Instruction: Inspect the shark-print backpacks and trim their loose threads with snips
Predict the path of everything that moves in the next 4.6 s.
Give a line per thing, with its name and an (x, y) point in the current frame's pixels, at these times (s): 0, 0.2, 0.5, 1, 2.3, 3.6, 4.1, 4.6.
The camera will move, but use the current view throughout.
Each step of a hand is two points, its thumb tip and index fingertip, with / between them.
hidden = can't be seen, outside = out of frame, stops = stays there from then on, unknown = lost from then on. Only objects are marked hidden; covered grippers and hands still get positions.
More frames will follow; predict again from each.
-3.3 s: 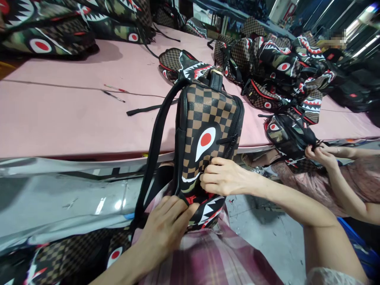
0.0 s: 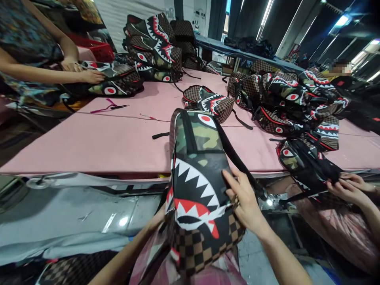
checkered camo shark-print backpack: (202, 190) (191, 198) (195, 202) (200, 204) (201, 191) (197, 194) (219, 143) (207, 136)
small black thread snips: (235, 203) (221, 232) (220, 217) (220, 203) hidden hidden (250, 207) (234, 144)
right hand: (230, 189)/(224, 171) (220, 217)/(208, 202) (217, 206)/(204, 196) (225, 203)/(219, 205) (217, 223)/(214, 225) (208, 263)/(196, 255) (235, 192)/(227, 185) (238, 123)/(227, 111)

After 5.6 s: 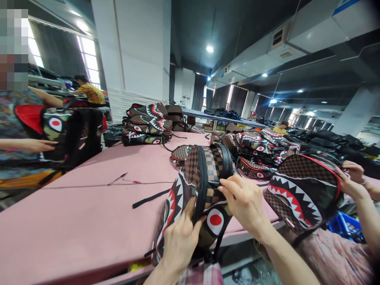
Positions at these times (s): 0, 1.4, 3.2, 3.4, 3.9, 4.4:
checkered camo shark-print backpack: (197, 204) (196, 206) (197, 204) (205, 199) (211, 196) (212, 200)
small black thread snips: (216, 184) (211, 193) (241, 170) (238, 170) (238, 167) hidden
left hand: (200, 216)/(194, 197) (194, 224)/(193, 209) unknown
right hand: (222, 185)/(220, 184) (219, 197)/(216, 195) (239, 168)/(241, 173) (234, 168)/(235, 175) (240, 167)/(238, 168) (229, 213)/(224, 200)

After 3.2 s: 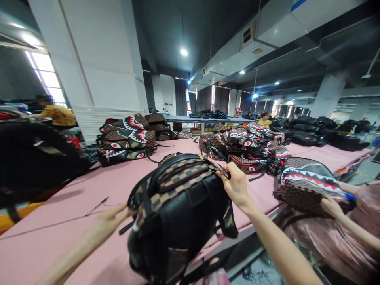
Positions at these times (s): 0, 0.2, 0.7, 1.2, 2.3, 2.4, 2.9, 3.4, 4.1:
checkered camo shark-print backpack: (178, 218) (187, 210) (192, 205) (189, 211) (202, 226) (200, 229) (193, 234) (191, 232) (194, 231)
small black thread snips: (222, 171) (219, 172) (219, 168) hidden (227, 178) (222, 162) (204, 156) (203, 162) (214, 166)
right hand: (220, 169)/(222, 173) (214, 171)/(216, 177) (221, 168)/(220, 169) (211, 219)/(203, 208) (219, 174)/(211, 167) (212, 168)/(203, 167) (195, 188)/(191, 189) (192, 170)/(204, 174) (213, 179)/(219, 178)

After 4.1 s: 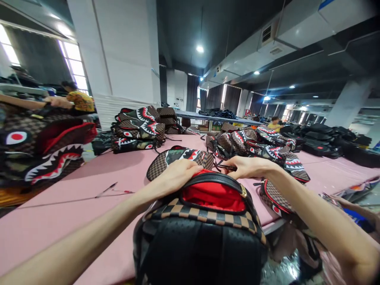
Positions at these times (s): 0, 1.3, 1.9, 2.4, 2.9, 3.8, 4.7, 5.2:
checkered camo shark-print backpack: (202, 234) (204, 225) (193, 226) (205, 251) outside (182, 257) (183, 260) (182, 261)
small black thread snips: (227, 167) (253, 216) (224, 225) (248, 232) (228, 228) (209, 224) hidden hidden
left hand: (204, 167)/(195, 180) (227, 192)/(218, 194) (178, 184)/(173, 179) (184, 230)/(195, 227) (182, 193)/(190, 191) (169, 236)/(182, 237) outside outside
right hand: (225, 180)/(231, 180) (238, 227)/(237, 233) (220, 221)/(219, 224) (230, 231)/(235, 236) unknown

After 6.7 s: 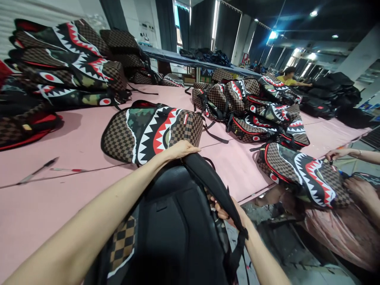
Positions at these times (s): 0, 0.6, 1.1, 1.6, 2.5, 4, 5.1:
checkered camo shark-print backpack: (166, 230) (170, 234) (172, 239) (166, 244) (169, 264) (152, 273) (170, 281)
small black thread snips: hidden (228, 192) (227, 192) (227, 192) (234, 192) (130, 206) hidden
left hand: (200, 150)/(188, 156) (200, 152)/(188, 157) (156, 227)/(149, 201) unknown
right hand: (220, 195)/(213, 201) (223, 190)/(212, 200) (222, 190)/(212, 199) (220, 193)/(211, 197) (224, 192)/(219, 196) (128, 205)/(131, 204) (197, 195)/(204, 198)

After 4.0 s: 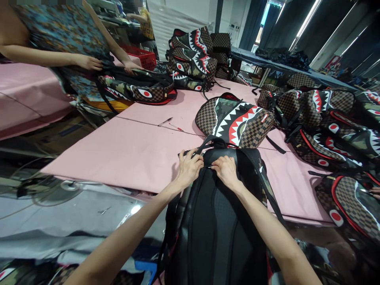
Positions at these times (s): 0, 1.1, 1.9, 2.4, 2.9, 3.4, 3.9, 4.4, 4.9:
checkered camo shark-print backpack: (218, 218) (231, 231) (230, 231) (227, 235) (234, 245) (238, 257) (239, 260) (237, 252) (239, 248)
small black thread snips: (213, 167) hidden hidden (251, 186) (253, 236) outside (262, 244) (257, 234) (268, 212)
left hand: (200, 165)/(204, 165) (213, 173)/(217, 176) (206, 178)/(219, 180) (226, 180)/(226, 183) (237, 189)/(233, 194) (225, 264)/(232, 261) (232, 258)/(232, 257) (255, 210)/(239, 213) (244, 216)/(240, 217)
right hand: (213, 166)/(213, 166) (262, 186)/(266, 191) (258, 183)/(262, 187) (252, 187)/(252, 192) (255, 223)/(250, 226) (274, 270)/(255, 259) (261, 250)/(261, 236) (267, 236)/(265, 236) (266, 222)/(266, 212)

